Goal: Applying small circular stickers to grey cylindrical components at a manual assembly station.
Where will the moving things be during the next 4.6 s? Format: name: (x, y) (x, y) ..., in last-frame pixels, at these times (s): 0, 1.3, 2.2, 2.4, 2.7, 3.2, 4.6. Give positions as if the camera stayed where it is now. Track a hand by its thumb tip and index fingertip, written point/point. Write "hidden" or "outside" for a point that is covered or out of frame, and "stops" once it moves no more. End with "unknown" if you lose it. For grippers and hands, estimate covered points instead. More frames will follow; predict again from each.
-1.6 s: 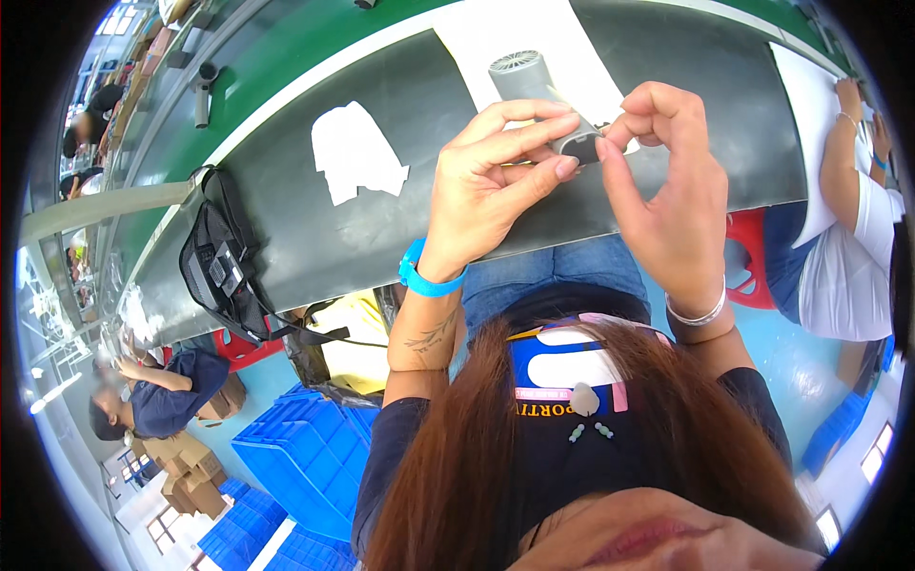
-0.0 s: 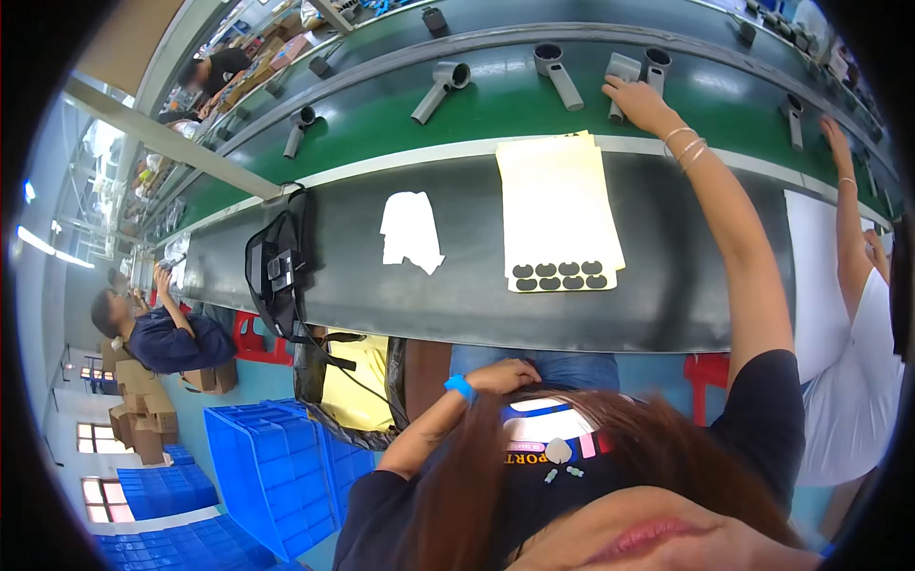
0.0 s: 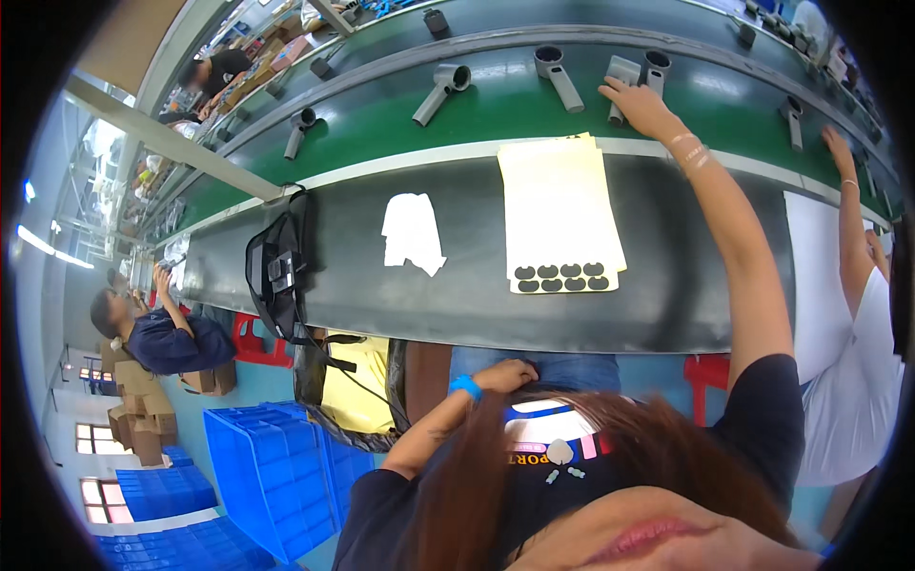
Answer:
grey handheld fan housing: (620, 83) (542, 71) stops
grey handheld fan housing: (558, 76) (558, 76) (558, 76) (558, 76) (558, 76) (474, 103) (576, 234)
black round sticker: (593, 268) (593, 268) (593, 268) (593, 263) (621, 222) (602, 203) (550, 173)
left hand: (529, 380)/(536, 377) (486, 360)/(497, 355) (500, 302)/(516, 288) (572, 265)/(583, 232) (551, 186)/(540, 165) (460, 81)/(447, 74) (557, 226)/(569, 184)
right hand: (626, 104)/(603, 87) (701, 256)/(701, 227) (606, 274)/(611, 266) (607, 273)/(613, 268) (639, 240)/(645, 233) (630, 225)/(635, 216) (585, 202)/(605, 171)

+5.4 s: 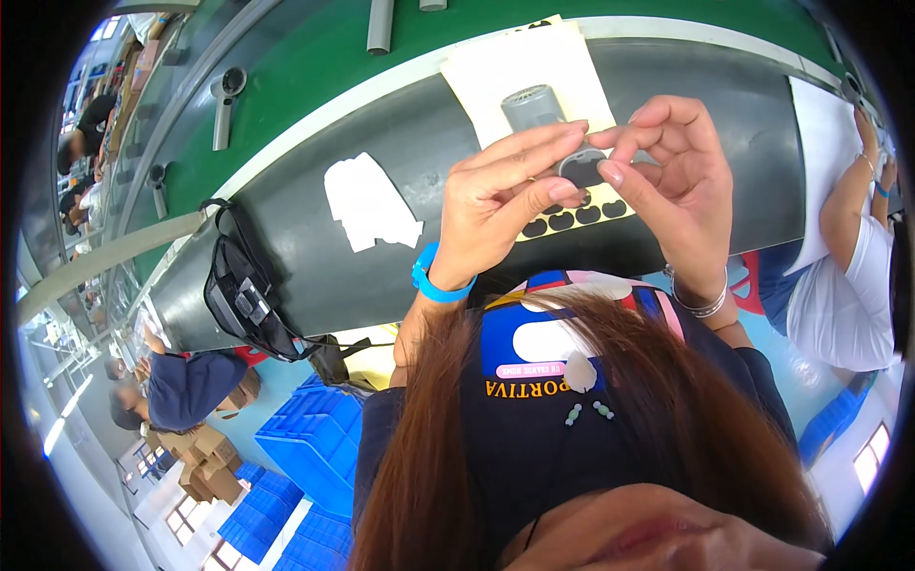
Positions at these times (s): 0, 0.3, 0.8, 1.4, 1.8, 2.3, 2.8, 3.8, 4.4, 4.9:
grey handheld fan housing: (548, 124) (547, 123) (553, 124) (551, 127) (547, 129) (533, 119) outside hidden hidden hidden
grey handheld fan housing: (433, 4) (433, 4) (433, 4) (433, 4) (433, 4) (433, 4) (433, 4) (418, 60) (529, 136) (553, 162)
black round sticker: (580, 173) (580, 172) (587, 176) (588, 186) (583, 186) (538, 138) (523, 52) hidden hidden hidden
black round sticker: (578, 201) (578, 201) (578, 201) (578, 201) (578, 201) (578, 201) (578, 201) (578, 201) (586, 205) (603, 244)
left hand: (566, 187)/(577, 138) (565, 187)/(578, 139) (567, 179)/(581, 139) (570, 183)/(587, 149) (566, 183)/(581, 152) (551, 155)/(537, 118) (440, 107)/(440, 98) (369, 65)/(306, 26) (527, 155)/(502, 105) (563, 226)/(568, 187)
right hand: (608, 170)/(631, 116) (607, 167)/(631, 114) (609, 171)/(634, 119) (608, 178)/(628, 124) (607, 179)/(621, 124) (540, 145)/(530, 111) (547, 33)/(500, 10) (593, 198)/(600, 184) (600, 205)/(606, 202) (629, 224)/(662, 196)

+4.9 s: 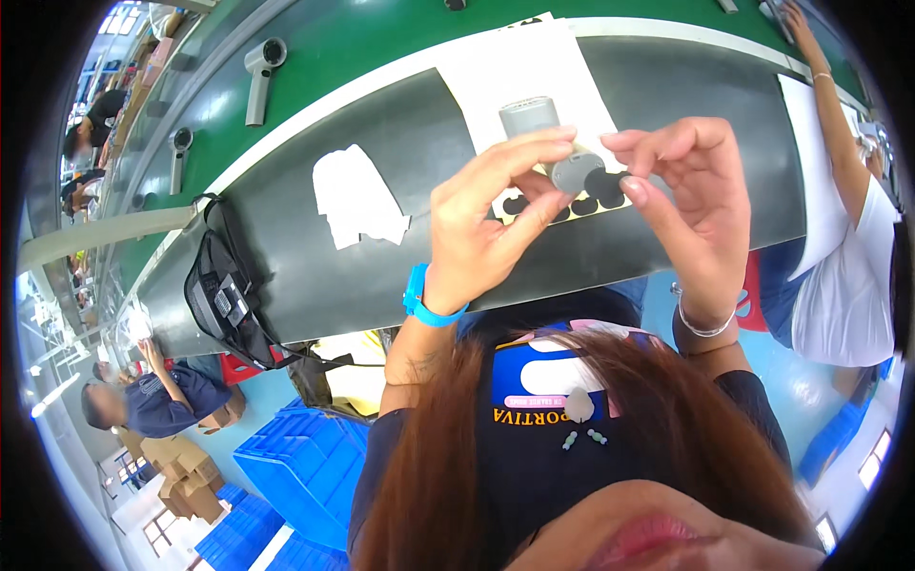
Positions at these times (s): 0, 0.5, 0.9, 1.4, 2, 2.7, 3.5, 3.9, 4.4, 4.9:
grey handheld fan housing: (545, 136) (558, 132) (555, 127) (557, 130) (558, 131) (571, 132) (528, 127) (490, 140) outside outside
black round sticker: (603, 184) (609, 186) (609, 180) (610, 187) (612, 191) (618, 188) (548, 169) (505, 177) hidden hidden
left hand: (558, 202)/(562, 152) (580, 217)/(590, 156) (585, 213)/(594, 164) (582, 212)/(591, 166) (582, 212)/(594, 168) (589, 218)/(594, 170) (534, 183)/(533, 141) (542, 175)/(538, 157) (417, 25)/(395, 18) outside
right hand: (630, 186)/(663, 149) (639, 189)/(673, 169) (636, 193)/(668, 163) (639, 195)/(669, 168) (637, 198)/(668, 168) (635, 205)/(650, 173) (590, 183)/(569, 116) (524, 177)/(496, 133) outside (635, 108)/(624, 78)

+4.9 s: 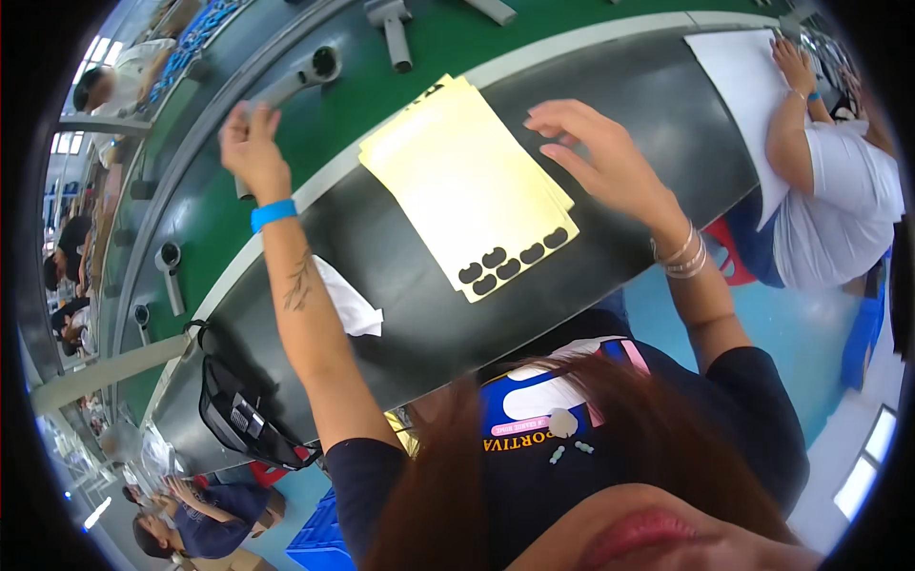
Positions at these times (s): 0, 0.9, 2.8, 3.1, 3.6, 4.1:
grey handheld fan housing: (290, 83) (416, 235) (481, 215) stops
black round sticker: (495, 257) (495, 257) (527, 255) stops
left hand: (261, 106)/(247, 106) (443, 222)/(400, 196) (525, 270)/(520, 220) (521, 270)/(518, 222) stops
right hand: (552, 149)/(534, 125) (515, 262)/(510, 252) (553, 243)/(573, 190) (555, 246)/(569, 192) stops

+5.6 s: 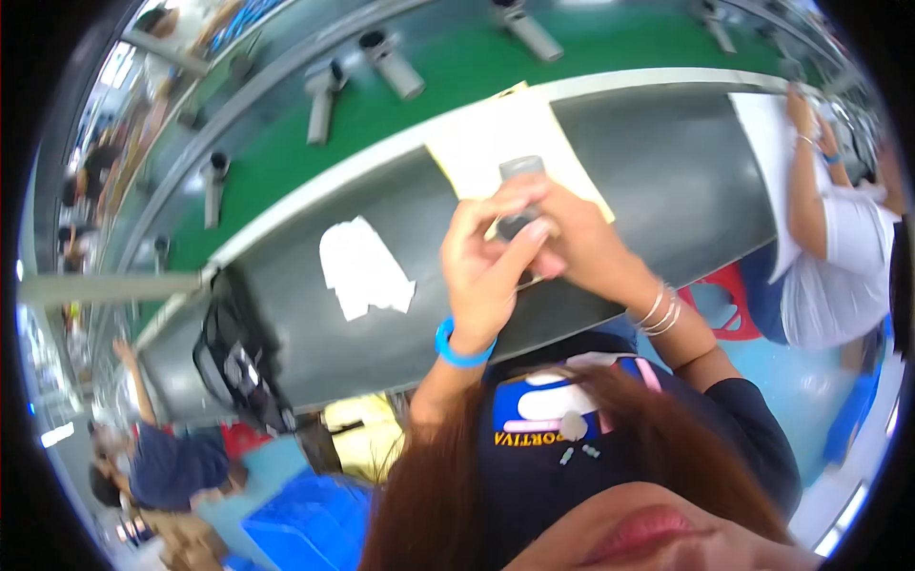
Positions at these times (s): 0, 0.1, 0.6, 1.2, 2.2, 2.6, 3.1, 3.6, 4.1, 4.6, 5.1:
grey handheld fan housing: (520, 193) (554, 186) (551, 183) (547, 188) (530, 11) outside stops
grey handheld fan housing: (390, 64) (390, 64) (390, 64) (390, 64) (390, 64) (312, 101) (299, 101) (279, 89) (221, 149) (247, 147) (309, 130)
grey handheld fan housing: (528, 29) (528, 29) (528, 29) (528, 29) (528, 29) (427, 33) (635, 83) (686, 155) stops
left hand: (535, 233)/(520, 205) (517, 245)/(507, 225) (487, 259)/(481, 219) (508, 266)/(521, 239) (497, 276)/(510, 250) (347, 126)/(323, 117) (285, 120)/(277, 122) (174, 94)/(179, 74) (113, 191)/(120, 150) (134, 184)/(135, 148) (214, 119)/(215, 62)
right hand: (528, 223)/(511, 199) (515, 243)/(503, 219) (511, 247)/(500, 234) (510, 265)/(507, 240) (569, 40)/(534, 24) (437, 78)/(438, 47) (643, 136)/(648, 107) (803, 197)/(856, 145) unknown

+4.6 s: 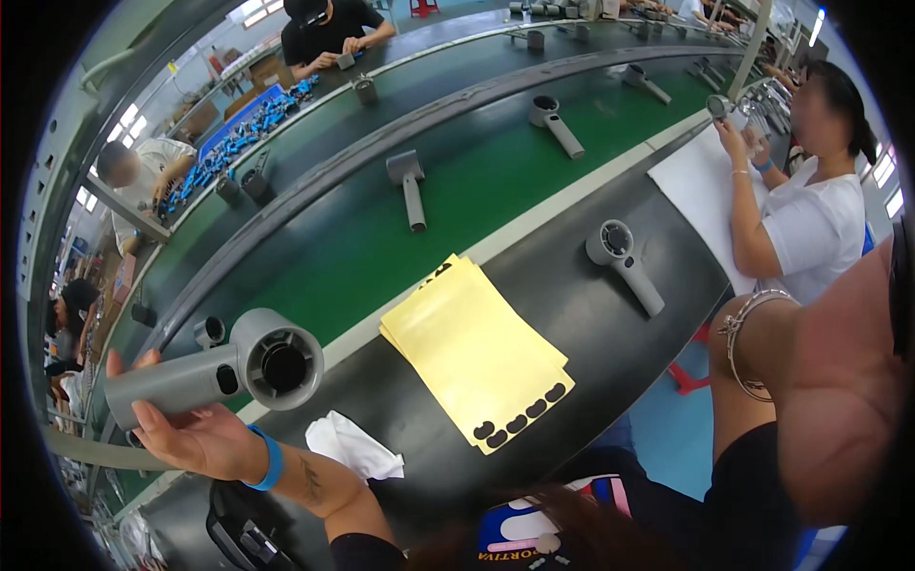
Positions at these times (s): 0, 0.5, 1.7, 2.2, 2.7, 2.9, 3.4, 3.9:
grey handheld fan housing: (222, 377) (277, 378) (434, 359) (422, 363) (466, 371) (487, 363) (494, 374) (495, 377)
black round sticker: hidden hidden hidden hidden (557, 372) (538, 395) (530, 423) hidden
stack of yellow sticker sheets: (475, 351) (475, 351) (479, 330) (482, 334) (471, 333) stops
left hand: (133, 406)/(121, 357) (193, 391)/(172, 311) (444, 301)/(462, 311) (440, 305)/(454, 304) (490, 396)/(476, 358) (497, 412)/(492, 380) (523, 434)/(512, 397) (523, 437)/(515, 398)
right hand: (807, 353)/(845, 251) (616, 317)/(603, 254) (487, 406)/(490, 398) (533, 412)/(530, 404) (579, 371)/(573, 359) (561, 387)/(575, 332) (551, 413)/(561, 372) unknown

